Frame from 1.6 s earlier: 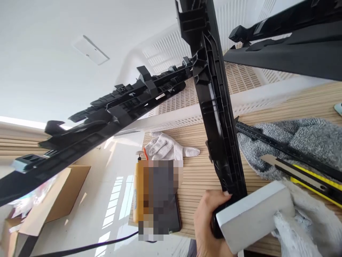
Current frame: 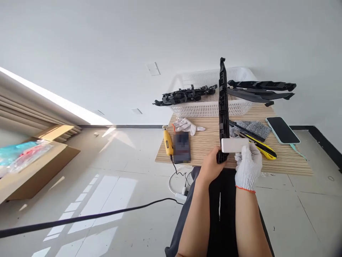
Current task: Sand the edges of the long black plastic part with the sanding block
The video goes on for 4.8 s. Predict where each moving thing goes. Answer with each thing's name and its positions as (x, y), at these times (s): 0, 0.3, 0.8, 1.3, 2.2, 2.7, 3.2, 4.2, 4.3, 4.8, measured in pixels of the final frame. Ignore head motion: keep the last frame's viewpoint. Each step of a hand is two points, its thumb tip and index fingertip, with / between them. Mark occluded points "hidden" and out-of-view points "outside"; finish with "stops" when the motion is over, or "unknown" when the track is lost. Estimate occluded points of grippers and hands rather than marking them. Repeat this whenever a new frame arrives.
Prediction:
long black plastic part: (223, 109) (224, 107) (226, 103) (225, 112) (221, 113) (222, 113) (225, 114) (229, 114) (228, 112) (225, 106)
white sanding block: (235, 145) (226, 144) (233, 149) (236, 145) (238, 145) (230, 151) (234, 154) (232, 155) (235, 148) (229, 150)
left hand: (228, 159)/(226, 150) (227, 160)/(227, 150) (227, 159)/(226, 149) (227, 158)/(227, 148) (222, 157)/(222, 149) (222, 159)/(223, 149) (223, 160)/(224, 150) (223, 159)/(225, 151) (222, 159)/(224, 150) (221, 162)/(223, 151)
right hand: (244, 143)/(244, 143) (233, 146)/(234, 141) (238, 146)/(239, 139) (241, 146)/(240, 138) (242, 145)/(243, 138) (235, 147)/(235, 140) (240, 150)/(240, 143) (234, 151)/(238, 142) (236, 150)/(239, 141) (232, 146)/(235, 139)

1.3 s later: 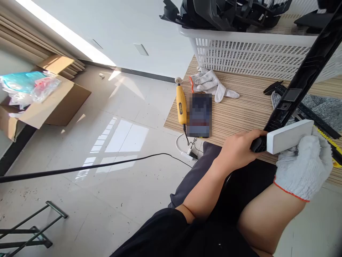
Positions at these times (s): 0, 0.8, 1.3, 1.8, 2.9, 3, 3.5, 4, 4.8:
long black plastic part: (307, 71) (299, 72) (300, 73) (303, 77) (308, 78) (311, 73) (322, 56) (325, 52) (314, 57)
white sanding block: (290, 136) (293, 137) (274, 142) (275, 147) (272, 147) (283, 139) (273, 141) (277, 139) (278, 141)
left hand: (264, 150)/(270, 136) (259, 148)/(264, 137) (258, 150)/(264, 138) (257, 150)/(265, 138) (257, 149)/(264, 139) (255, 149)/(262, 138) (252, 151)/(261, 138) (252, 151)/(260, 138) (250, 149)/(259, 136)
right hand: (301, 142)/(306, 128) (304, 142)/(310, 130) (288, 140)/(289, 128) (292, 144)/(295, 133) (282, 144)/(291, 132) (285, 143)/(295, 131) (286, 139)/(290, 127) (293, 138)/(295, 126) (283, 142)/(289, 126)

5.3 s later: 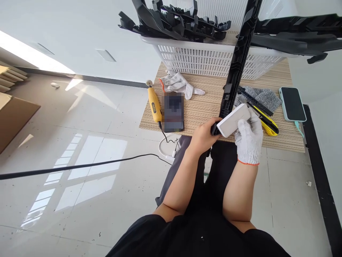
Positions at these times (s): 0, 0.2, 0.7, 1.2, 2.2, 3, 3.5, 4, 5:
long black plastic part: (239, 59) (238, 60) (239, 63) (232, 59) (237, 62) (243, 65) (243, 65) (243, 65) (247, 62)
white sanding block: (234, 121) (233, 121) (239, 121) (240, 124) (236, 119) (224, 125) (227, 124) (235, 119) (238, 113)
right hand: (234, 122)/(240, 110) (238, 121)/(242, 110) (244, 122)/(246, 120) (242, 126)/(241, 122) (239, 122)/(240, 115) (240, 120)/(239, 120) (237, 123)/(241, 109) (240, 122)/(244, 110) (239, 124)/(246, 115)

